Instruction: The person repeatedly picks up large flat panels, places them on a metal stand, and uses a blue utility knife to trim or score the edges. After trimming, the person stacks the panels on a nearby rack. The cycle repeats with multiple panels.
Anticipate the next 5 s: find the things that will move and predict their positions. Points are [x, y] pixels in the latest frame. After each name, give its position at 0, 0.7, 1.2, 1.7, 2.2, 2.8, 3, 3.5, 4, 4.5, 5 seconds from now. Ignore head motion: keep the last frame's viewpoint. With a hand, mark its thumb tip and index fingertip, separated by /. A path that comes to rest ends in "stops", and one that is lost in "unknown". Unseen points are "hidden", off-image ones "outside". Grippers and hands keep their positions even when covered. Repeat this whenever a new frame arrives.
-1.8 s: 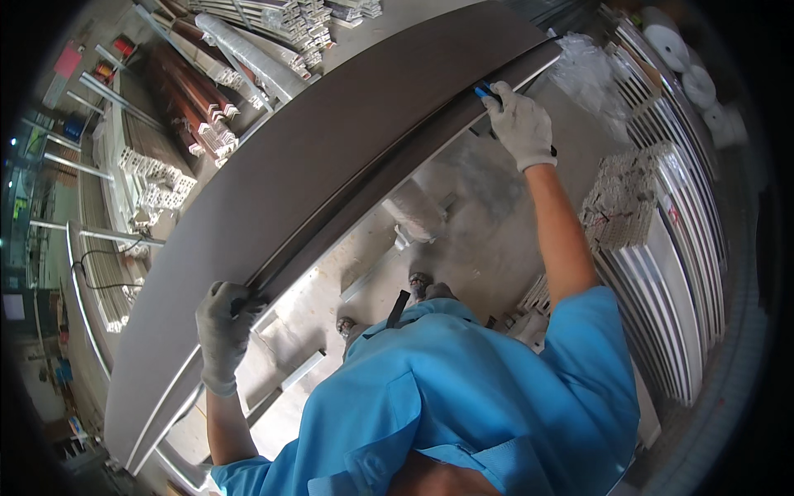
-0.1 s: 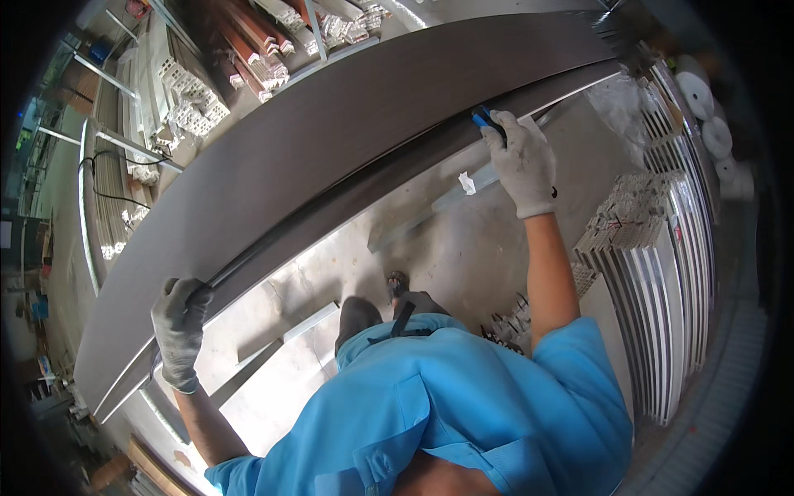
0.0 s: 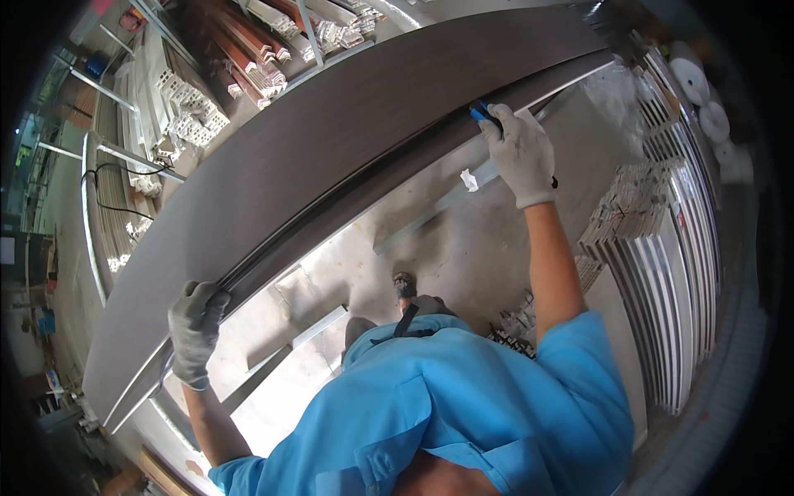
blue utility knife: [488, 119] [274, 254] [498, 116] [405, 165] [294, 236] [296, 232] [297, 232] [200, 319] [168, 351] [185, 343] [141, 380]
black rubber seal strip: [228, 285] [243, 266] [243, 267] [249, 263] [182, 328] [143, 376] [141, 369] [144, 368] [146, 399] [134, 410] [133, 416]
left hand: [219, 294]/[216, 291] [243, 276]/[237, 273] [242, 280]/[236, 278] [247, 278]/[240, 274] [181, 340]/[179, 326] [146, 388]/[142, 382] [142, 378]/[138, 374] [145, 373]/[142, 368] [147, 410]/[148, 402] [132, 419]/[132, 418] [136, 422]/[135, 420]
right hand: [486, 120]/[494, 112] [279, 265]/[289, 250] [495, 119]/[510, 113] [401, 171]/[416, 162] [292, 244]/[303, 222] [295, 243]/[307, 219] [296, 243]/[310, 221] [197, 325]/[205, 311] [170, 359]/[174, 350] [182, 349]/[188, 335] [144, 388]/[147, 382]

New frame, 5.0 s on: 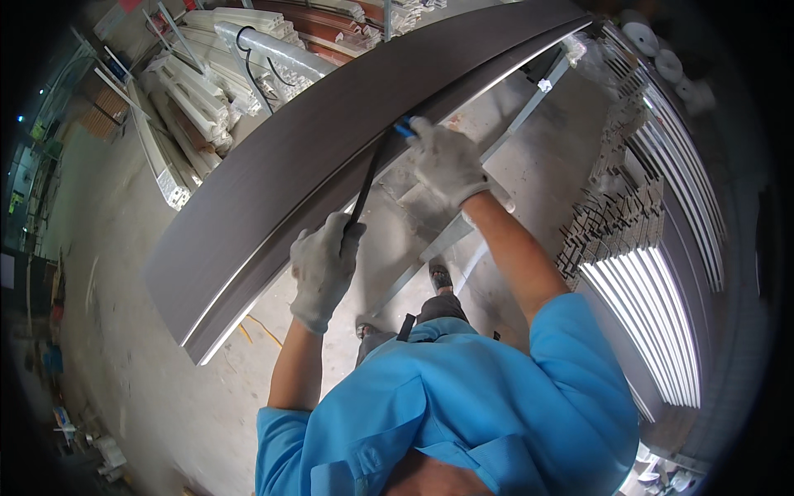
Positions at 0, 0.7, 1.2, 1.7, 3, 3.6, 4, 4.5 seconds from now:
blue utility knife: [408, 130] [432, 125] [427, 124] [240, 310] [224, 339] [293, 280] [226, 347] [212, 375]
black rubber seal strip: [359, 208] [193, 337] [194, 348] [195, 343] [200, 343] [200, 337] [203, 336] [185, 352]
left hand: [360, 226]/[351, 230] [184, 340]/[191, 352] [192, 341]/[195, 346] [203, 341]/[207, 343] [208, 345]/[210, 337] [204, 338]/[207, 334] [208, 340]/[209, 336] [208, 388]/[212, 379]
right hand: [418, 134]/[425, 128] [433, 126]/[438, 113] [424, 129]/[432, 118] [244, 327]/[247, 303] [225, 351]/[231, 335] [283, 289]/[306, 271] [224, 355]/[232, 334] [197, 378]/[203, 361]

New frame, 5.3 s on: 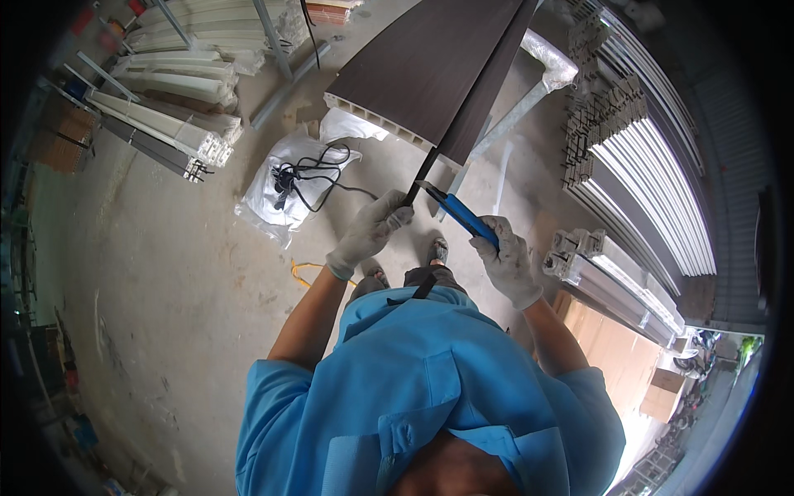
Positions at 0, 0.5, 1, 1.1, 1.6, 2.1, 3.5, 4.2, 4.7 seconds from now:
long dark brown grooved panel: [447, 56] [447, 56] [447, 56] [447, 56] [447, 56] [447, 56] [447, 56] [447, 56] outside
blue utility knife: [464, 216] [443, 211] [503, 222] [510, 220] [551, 222] [638, 163] outside [650, 106] [645, 92]
black rubber seal strip: [414, 190] [403, 200] [242, 186] [230, 160] outside hidden hidden hidden hidden
left hand: [411, 215]/[410, 206] [403, 218]/[405, 232] [246, 171]/[249, 168] [228, 132]/[223, 129] unknown
right hand: [470, 236]/[478, 221] [452, 229]/[458, 213] [502, 234]/[509, 248] [508, 229]/[511, 243] [540, 234]/[540, 245] [619, 168]/[620, 174] [607, 5]/[605, 9] [644, 112]/[647, 116] [638, 94]/[645, 98]

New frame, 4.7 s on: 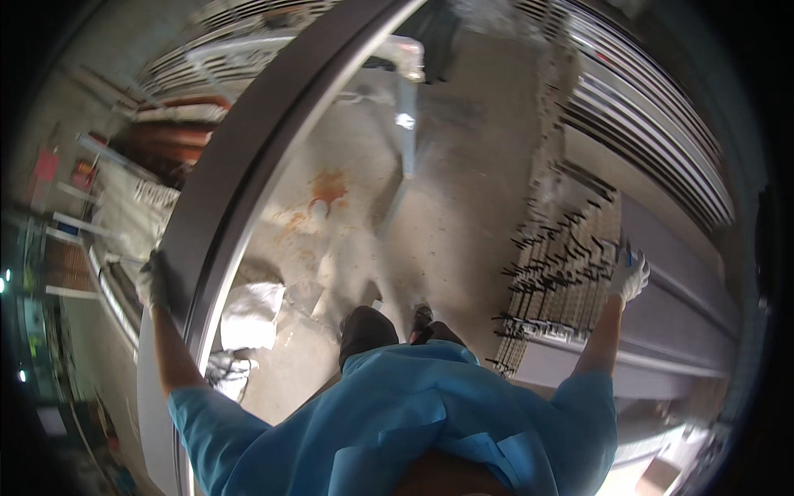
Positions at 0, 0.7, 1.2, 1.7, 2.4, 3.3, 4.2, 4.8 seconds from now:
long dark brown grooved panel: [223, 192] [262, 207] [271, 181] [260, 173] [289, 198] [380, 314] [536, 371] [589, 376]
blue utility knife: [628, 255] [627, 274] stops
left hand: [152, 250]/[154, 264] [180, 228]/[180, 242] [187, 228]/[183, 241] [174, 212]/[190, 223] [200, 310]/[186, 279] [298, 490]/[277, 444] outside/[470, 489] [545, 457]/[542, 438]
right hand: [616, 251]/[633, 249] [311, 176]/[318, 173] [298, 154]/[304, 162] [293, 156]/[299, 164] [359, 152]/[338, 151] [475, 346]/[436, 325] [614, 403]/[584, 385] [638, 400]/[610, 389]

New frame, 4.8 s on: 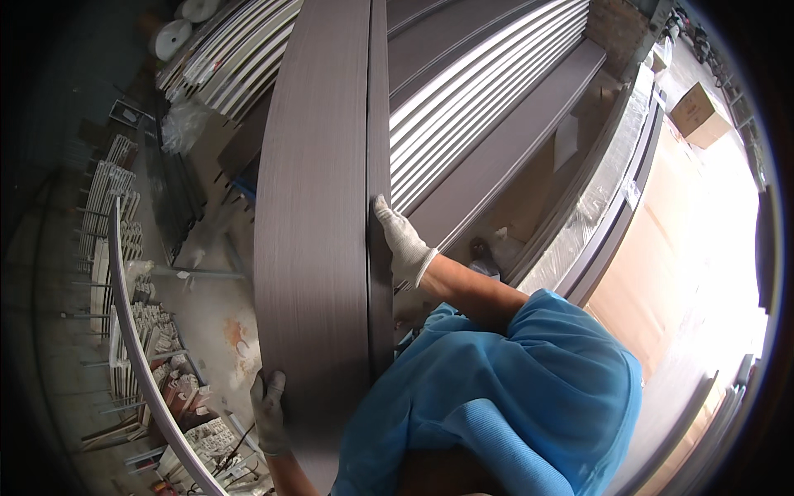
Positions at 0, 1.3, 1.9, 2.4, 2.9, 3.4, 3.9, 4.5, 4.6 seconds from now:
long dark brown grooved panel: [323, 254] [543, 66] [545, 102] [527, 122] [523, 128] [516, 136] [516, 138] [501, 160] [497, 160]
left hand: [279, 373]/[275, 360] [488, 93]/[471, 99] [503, 140]/[472, 134] [489, 157]/[471, 155] [492, 154]/[475, 153] [484, 161]/[469, 157] [473, 184]/[459, 183] [471, 211]/[463, 221] [467, 215]/[459, 225]
right hand: [375, 194]/[385, 215] [570, 84]/[552, 101] [574, 121]/[565, 140] [556, 137]/[554, 156] [544, 142]/[546, 162] [540, 148]/[542, 166] [535, 154]/[535, 169] [537, 153]/[543, 163] [537, 154]/[541, 162]

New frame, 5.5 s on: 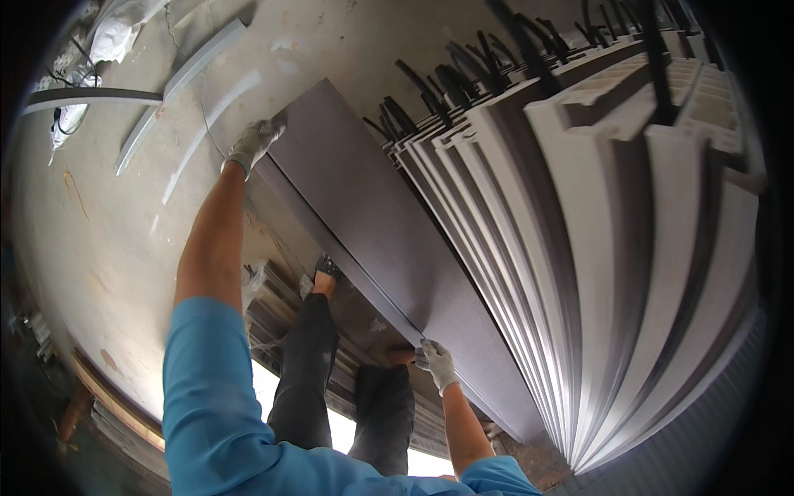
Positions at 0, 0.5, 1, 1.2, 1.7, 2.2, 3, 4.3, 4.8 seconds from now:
long dark brown grooved panel: [397, 254] [417, 277] [429, 299] [432, 304] [432, 314] [432, 314] [432, 314] hidden hidden
left hand: [278, 128]/[264, 121] [331, 171]/[310, 165] [360, 209]/[341, 199] [357, 221]/[333, 200] [233, 303]/[231, 298] [203, 339]/[209, 327] unknown
right hand: [425, 341]/[421, 340] [427, 348]/[422, 347] [435, 350]/[431, 348] [453, 362]/[448, 359] [580, 397]/[586, 355] [698, 82]/[694, 114] unknown

